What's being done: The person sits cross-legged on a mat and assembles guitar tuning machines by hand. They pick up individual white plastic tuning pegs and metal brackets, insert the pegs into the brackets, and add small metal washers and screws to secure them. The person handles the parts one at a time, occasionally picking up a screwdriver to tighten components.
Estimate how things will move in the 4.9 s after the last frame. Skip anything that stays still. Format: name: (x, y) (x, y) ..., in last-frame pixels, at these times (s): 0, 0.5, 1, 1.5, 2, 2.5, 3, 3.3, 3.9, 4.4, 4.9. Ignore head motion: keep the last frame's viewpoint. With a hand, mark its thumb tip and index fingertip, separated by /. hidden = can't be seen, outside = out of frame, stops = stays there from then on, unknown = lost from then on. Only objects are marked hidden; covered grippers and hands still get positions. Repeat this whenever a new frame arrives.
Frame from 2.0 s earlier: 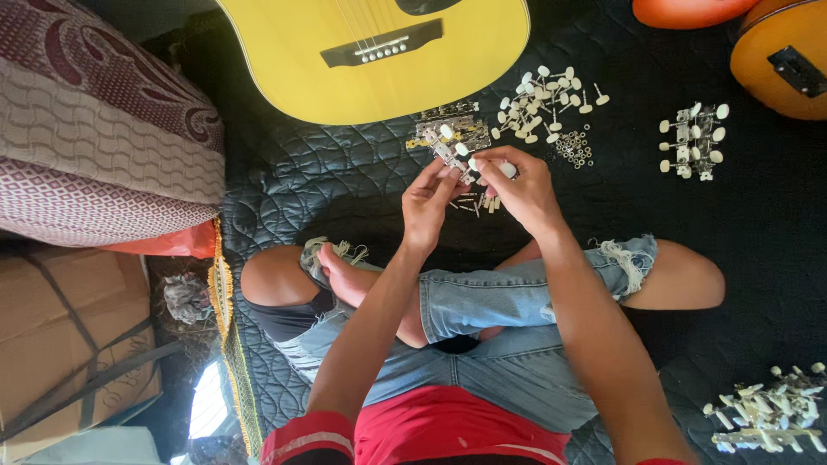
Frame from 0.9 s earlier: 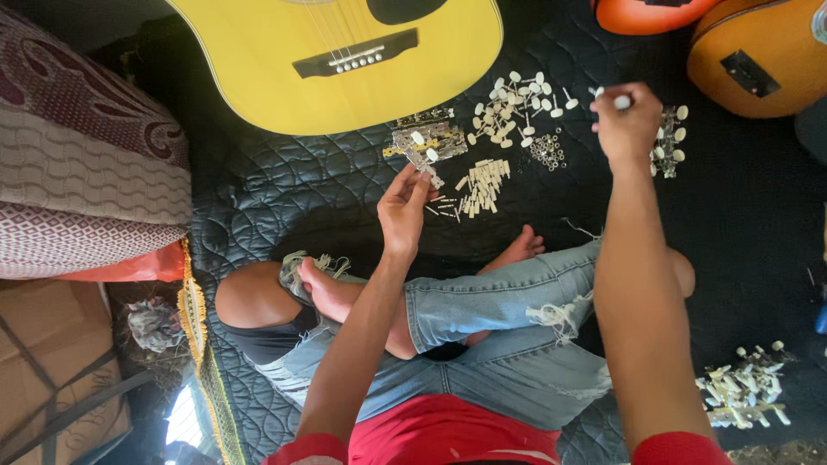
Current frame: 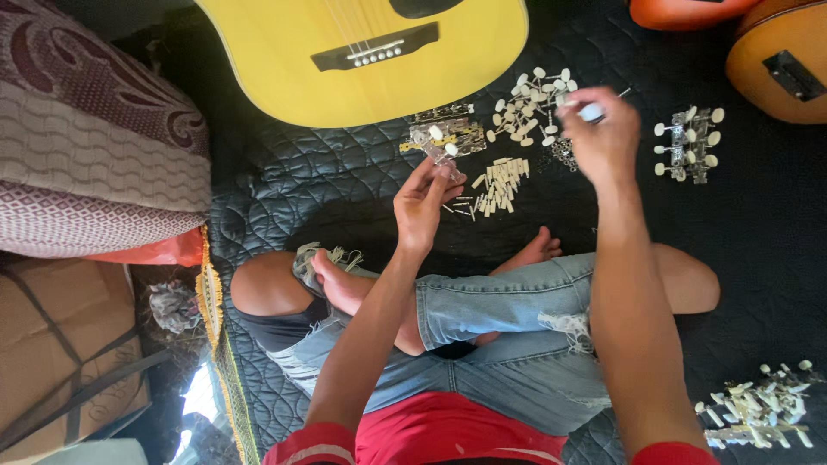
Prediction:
small screwdriver with white cap: (591, 112) (505, 163) (505, 161) (502, 164) (496, 167) (497, 166) (497, 169) (511, 168) (621, 114) (594, 116) (507, 162)
white tuning peg: (565, 103) (468, 164) (470, 168) (467, 171) (463, 174) (468, 175) (472, 175) (487, 181) (611, 105) (620, 102) (620, 102)
white tuning peg: (581, 110) (581, 110) (581, 110) (581, 110) (581, 110) (581, 110) (581, 110) (581, 110) (581, 110) (575, 109) (476, 166)
left hand: (444, 175)/(439, 155) (445, 178)/(438, 157) (446, 177)/(442, 158) (452, 179)/(442, 156) (453, 180)/(445, 163) (459, 183)/(453, 166) (459, 183)/(453, 167) (456, 178)/(455, 167) (444, 177)/(443, 166) stops
right hand: (561, 110)/(565, 101) (475, 173)/(469, 158) (480, 175)/(474, 161) (479, 177)/(474, 164) (474, 177)/(469, 167) (474, 173)/(469, 164) (471, 174)/(468, 168) (488, 175)/(480, 169) (596, 110)/(608, 97) (581, 107)/(583, 111) (488, 172)/(478, 159)

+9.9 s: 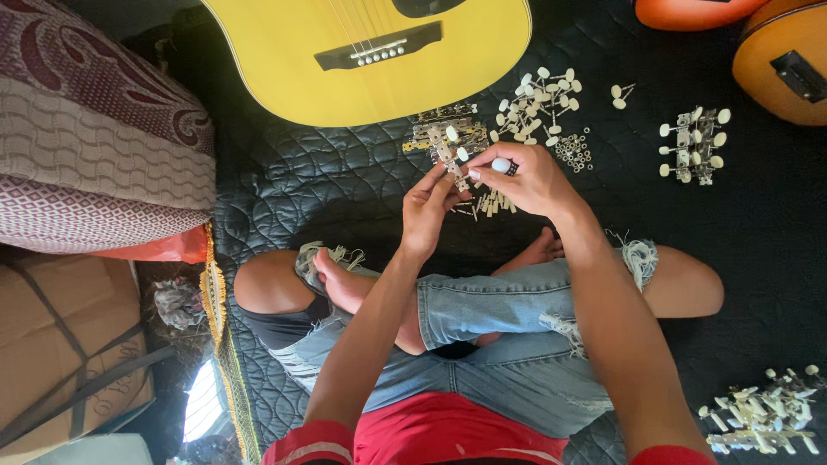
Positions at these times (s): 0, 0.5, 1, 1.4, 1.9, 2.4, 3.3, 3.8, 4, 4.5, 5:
small screwdriver with white cap: (501, 165) (501, 167) (498, 170) (492, 183) (489, 182) (490, 184) (491, 179) (486, 178) stops
right hand: (476, 175)/(471, 168) (476, 177)/(470, 168) (473, 178)/(465, 169) (474, 189)/(460, 174) (474, 187)/(462, 173) (470, 189)/(461, 181) (471, 182)/(473, 189) (463, 180)/(462, 194) (460, 172)/(462, 195) (466, 175)/(473, 197) (463, 179)/(476, 200)

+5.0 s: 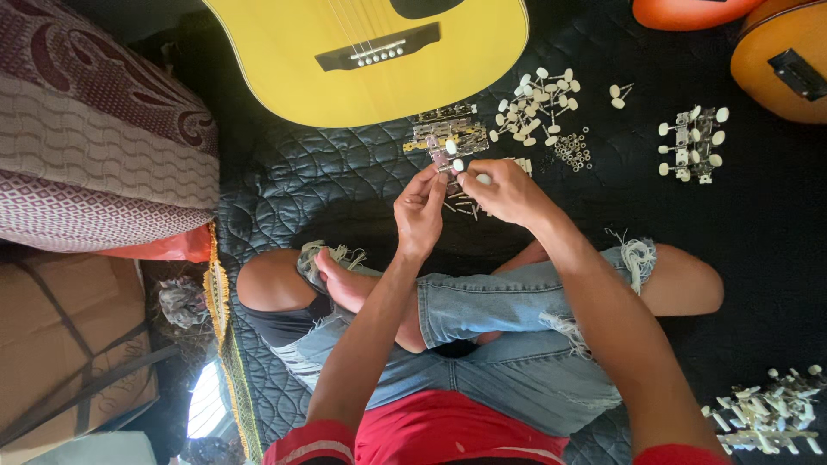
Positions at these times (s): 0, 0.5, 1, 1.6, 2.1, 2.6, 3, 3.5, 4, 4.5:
metal tuner bracket with two white pegs: (441, 163) (441, 162) (441, 161) (449, 162) (454, 164) (453, 164) (451, 162) (440, 154) (426, 152) (424, 164)
small screwdriver with white cap: (483, 180) (484, 179) (486, 179) (496, 181) (492, 177) (492, 177) (493, 172) (502, 165) (487, 177) (471, 188)
white tuning peg: (460, 180) (458, 179) (460, 179) (467, 176) (468, 177) (467, 178) (466, 174) (468, 163) (455, 172) (445, 181)
left hand: (446, 177)/(444, 161) (443, 176)/(442, 161) (442, 175)/(440, 161) (447, 174)/(449, 159) (450, 178)/(450, 161) (448, 178)/(448, 161) (445, 176)/(445, 162) (439, 172)/(438, 152) (430, 172)/(424, 159) (436, 167)/(421, 161)
right hand: (461, 177)/(475, 198) (461, 179)/(466, 199) (461, 181)/(471, 201) (472, 176)/(478, 197) (470, 179)/(479, 195) (468, 180)/(480, 198) (470, 174)/(473, 188) (476, 173)/(473, 173) (458, 183)/(459, 169) (446, 187)/(450, 184)

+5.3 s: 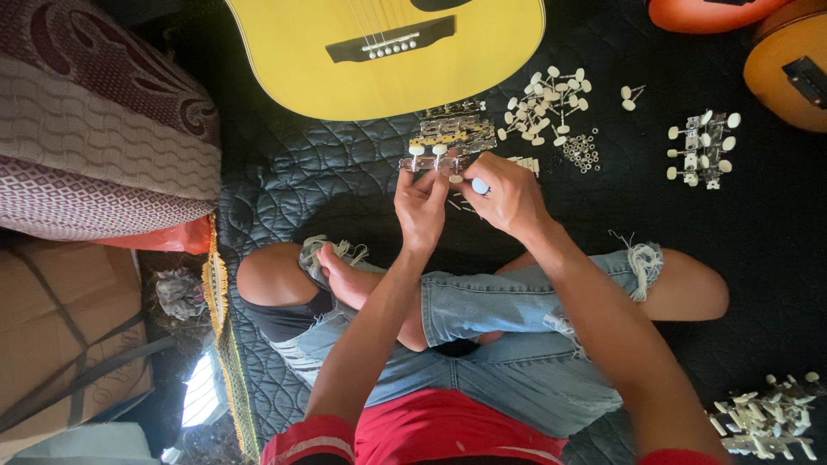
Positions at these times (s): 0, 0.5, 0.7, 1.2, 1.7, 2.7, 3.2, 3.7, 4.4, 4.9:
metal tuner bracket with two white pegs: (437, 163) (433, 160) (431, 166) (427, 166) (428, 169) (427, 167) (425, 165) (443, 165) (458, 171) (480, 190)
small screwdriver with white cap: (481, 186) (477, 187) (479, 185) (479, 183) (478, 181) (477, 178) (497, 166) (505, 159) (507, 154) (512, 166)
white tuning peg: (456, 177) (457, 178) (457, 176) (457, 172) (456, 169) (454, 167) (448, 173) (469, 172) (483, 177) (501, 206)
left hand: (453, 169)/(435, 160) (453, 170)/(431, 156) (452, 167)/(434, 155) (443, 167)/(430, 157) (445, 165)/(434, 159) (440, 167)/(429, 161) (436, 167)/(422, 161) (459, 169)/(447, 156) (453, 170)/(467, 165) (479, 186)/(492, 196)
right hand: (459, 185)/(466, 182) (456, 182)/(466, 183) (456, 182)/(466, 182) (453, 179)/(462, 180) (451, 171)/(457, 177) (451, 173)/(456, 180) (468, 164)/(465, 154) (475, 155)/(475, 152) (483, 149)/(475, 138) (485, 176)/(479, 171)

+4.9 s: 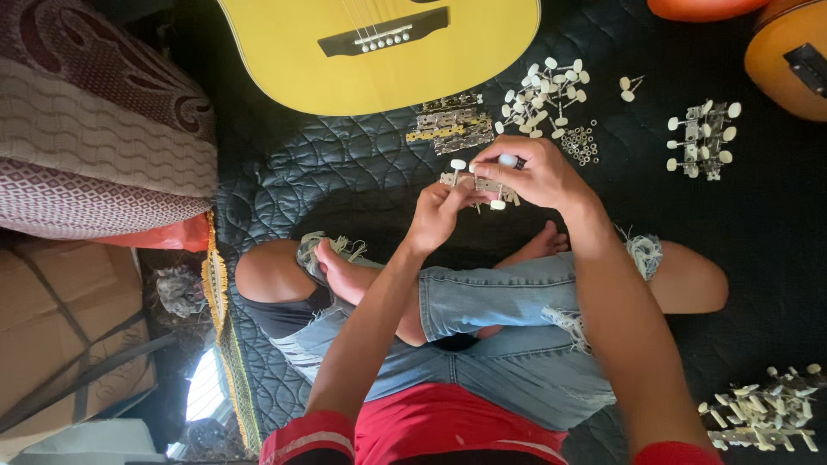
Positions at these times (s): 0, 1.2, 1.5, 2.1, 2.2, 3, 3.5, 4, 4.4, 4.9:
metal tuner bracket with two white pegs: (476, 185) (439, 136) (445, 139) (448, 143) (448, 141) (446, 144) (448, 146) (446, 145) (424, 149) (423, 154)
small screwdriver with white cap: (508, 160) (481, 173) (484, 170) (488, 167) (487, 167) (484, 168) (488, 165) (487, 164) (474, 177) (470, 177)
white tuning peg: (498, 201) (416, 149) (422, 160) (424, 165) (425, 170) (427, 174) (435, 173) (439, 170) stops
left hand: (475, 181)/(488, 191) (421, 156)/(435, 132) (431, 160)/(440, 134) (431, 163)/(439, 144) (436, 163)/(439, 147) (442, 163)/(438, 149) (448, 162)/(443, 146) (443, 158)/(439, 148) (424, 153)/(419, 152) (425, 155)/(420, 150)
right hand: (480, 171)/(474, 166) (457, 167)/(461, 157) (458, 165)/(462, 155) (461, 156)/(464, 147) (461, 155)/(462, 146) (457, 160)/(458, 150) (461, 156)/(461, 144) (460, 157)/(459, 139) (446, 183)/(448, 180) (441, 178)/(449, 184)

